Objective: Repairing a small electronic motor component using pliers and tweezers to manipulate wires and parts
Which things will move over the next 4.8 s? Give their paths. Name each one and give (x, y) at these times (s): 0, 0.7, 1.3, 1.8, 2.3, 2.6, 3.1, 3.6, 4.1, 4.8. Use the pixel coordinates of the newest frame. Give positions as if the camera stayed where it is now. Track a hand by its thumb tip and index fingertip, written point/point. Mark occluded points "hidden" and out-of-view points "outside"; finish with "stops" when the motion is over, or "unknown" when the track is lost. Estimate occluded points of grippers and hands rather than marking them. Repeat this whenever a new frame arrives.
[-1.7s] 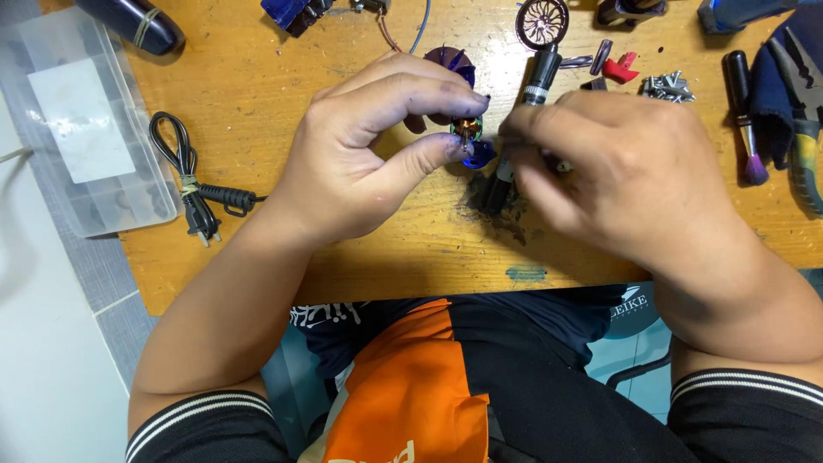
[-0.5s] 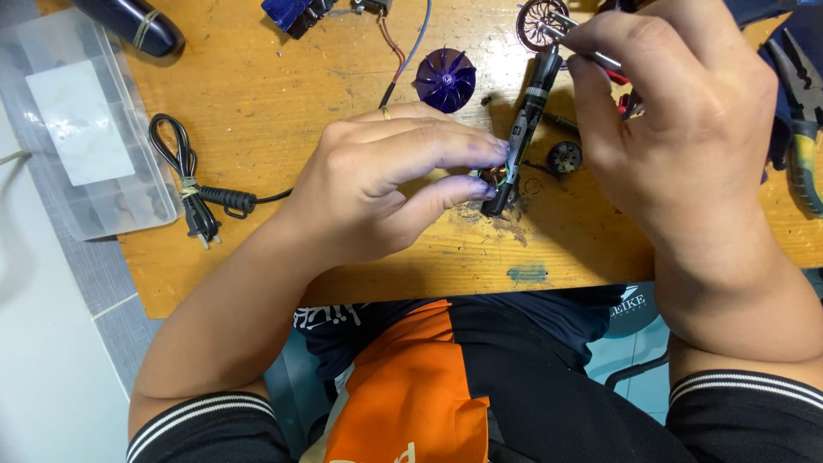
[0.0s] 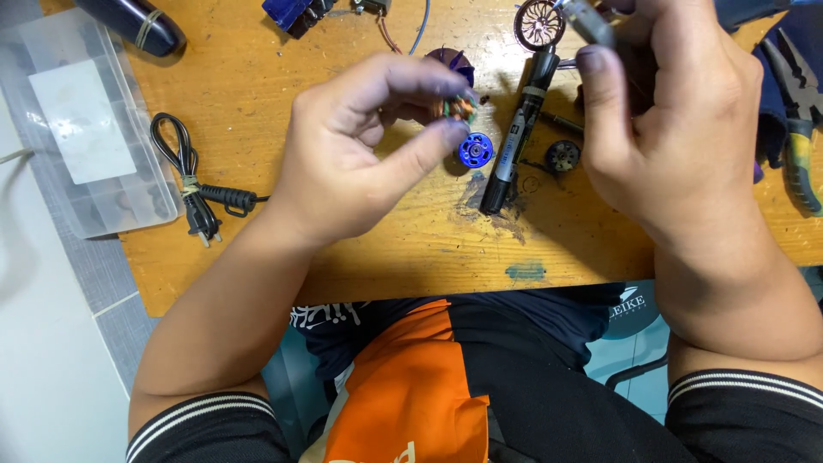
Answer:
small copper-wound motor armature: (458, 109) (459, 172) (432, 156) (410, 142) (397, 138) (404, 152) (411, 160) (416, 169) (420, 178) hidden
silver metal tweezers: (592, 23) (525, 106) (545, 96) (520, 100) (519, 117) (501, 127) (490, 121) (510, 109) (518, 114) (516, 116)
left hand: (460, 133)/(459, 85) (456, 176)/(480, 172) (447, 151)/(459, 144) (477, 130)/(490, 107) (457, 112)/(473, 87) (456, 124)/(470, 100) (459, 128)/(471, 100) (475, 166)/(478, 75) (484, 155)/(497, 109) (438, 136)/(454, 137)
right hand: (602, 51)/(618, 29) (512, 133)/(471, 105) (502, 126)/(505, 137) (499, 126)/(495, 131) (512, 125)/(517, 87) (494, 130)/(503, 95) (495, 122)/(502, 97) (513, 108)/(520, 89) (521, 115)/(526, 116) (498, 140)/(497, 143)

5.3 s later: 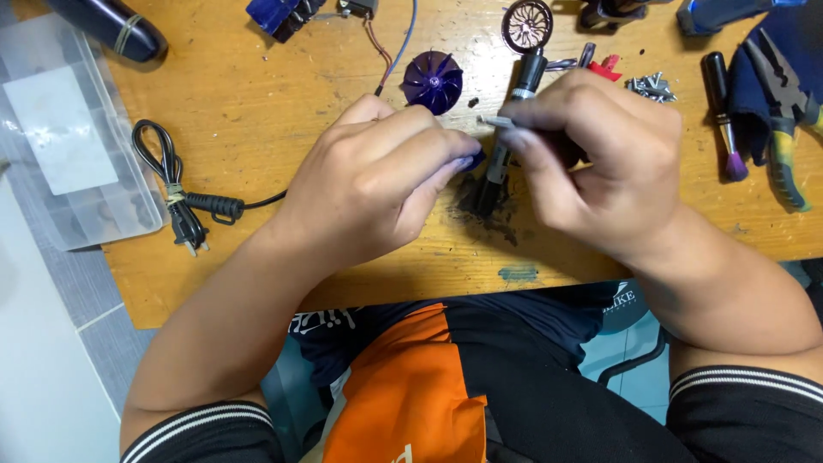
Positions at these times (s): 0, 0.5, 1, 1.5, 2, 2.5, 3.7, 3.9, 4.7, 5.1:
silver metal tweezers: (504, 123) (469, 185) (488, 127) (486, 175) (496, 107) (509, 112) (492, 116) (471, 167) (497, 110) (497, 133)
left hand: (450, 150)/(463, 146) (435, 145)/(453, 148) (440, 142)/(449, 134) (454, 158)/(448, 154) (459, 159)/(461, 154) (458, 155)/(459, 151) (459, 148)/(462, 145) (454, 138)/(462, 135) stops
right hand: (508, 130)/(506, 122) (484, 173)/(485, 178) (505, 123)/(511, 125) (490, 180)/(486, 175) (515, 112)/(513, 107) (515, 118)/(515, 117) (509, 126)/(508, 118) (491, 165)/(490, 160) (513, 120)/(511, 113) (505, 142)/(505, 139)

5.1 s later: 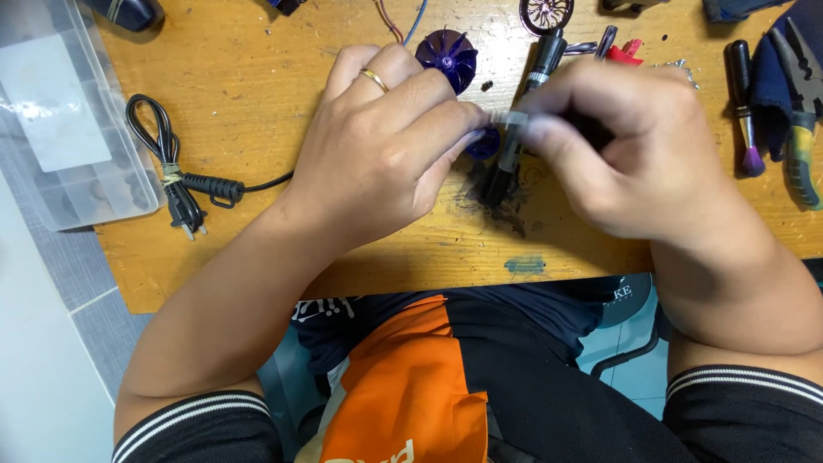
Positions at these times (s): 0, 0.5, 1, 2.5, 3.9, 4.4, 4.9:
silver metal tweezers: (513, 118) (511, 131) (503, 149) (487, 152) (507, 106) (491, 156) (487, 144)
left hand: (468, 119)/(471, 119) (470, 119)/(474, 120) (470, 125)/(472, 123) (451, 119)/(469, 114) (462, 119)/(464, 124) (453, 121)/(467, 129) (439, 121)/(461, 123)
right hand: (521, 129)/(521, 125) (519, 135)/(522, 135) (514, 150)/(514, 149) (503, 157)/(516, 153) (521, 113)/(524, 115) (501, 155)/(507, 157) (507, 153)/(514, 144)

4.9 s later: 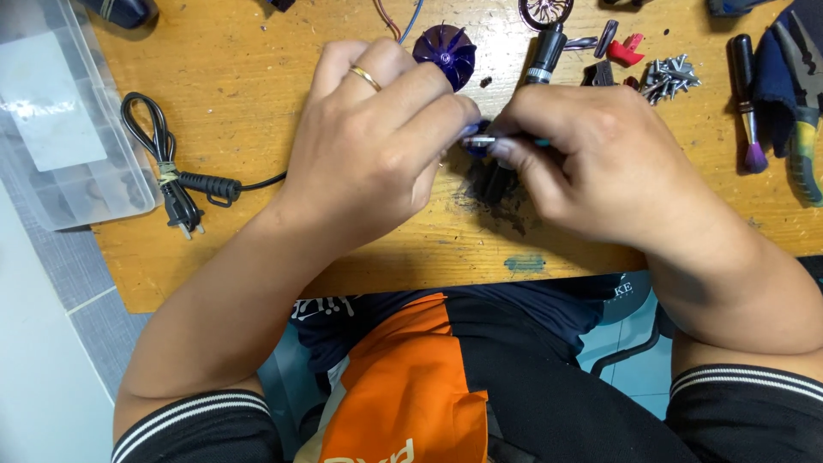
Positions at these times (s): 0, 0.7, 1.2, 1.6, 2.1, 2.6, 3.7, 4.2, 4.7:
small copper-wound motor armature: hidden hidden hidden hidden hidden hidden (439, 134) (434, 107) (452, 172)
silver metal tweezers: (485, 141) (486, 149) (503, 100) (516, 83) (515, 89) (482, 149) (554, 69) (608, 43) outside
left hand: (437, 118)/(458, 120) (437, 116)/(461, 122) (483, 138)/(480, 131) (476, 129)/(473, 126) (467, 120)/(464, 119) (453, 106)/(453, 102) (454, 144)/(412, 96) (443, 133)/(437, 93) (448, 191)/(458, 170)
right hand: (506, 150)/(512, 141) (501, 153)/(516, 152) (512, 105)/(516, 106) (521, 90)/(512, 70) (504, 89)/(508, 66) (494, 145)/(482, 125) (542, 52)/(558, 36) (582, 21)/(616, 1) outside

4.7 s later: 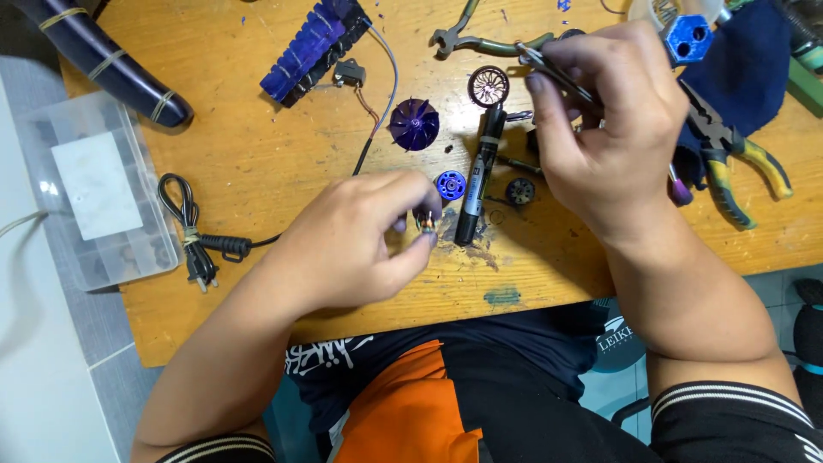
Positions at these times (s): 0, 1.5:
small copper-wound motor armature: (426, 221) (335, 138)
silver metal tweezers: (558, 76) (440, 213)
left hand: (424, 236)/(431, 219) (357, 160)/(328, 128)
right hand: (541, 68)/(554, 54) (450, 210)/(455, 196)

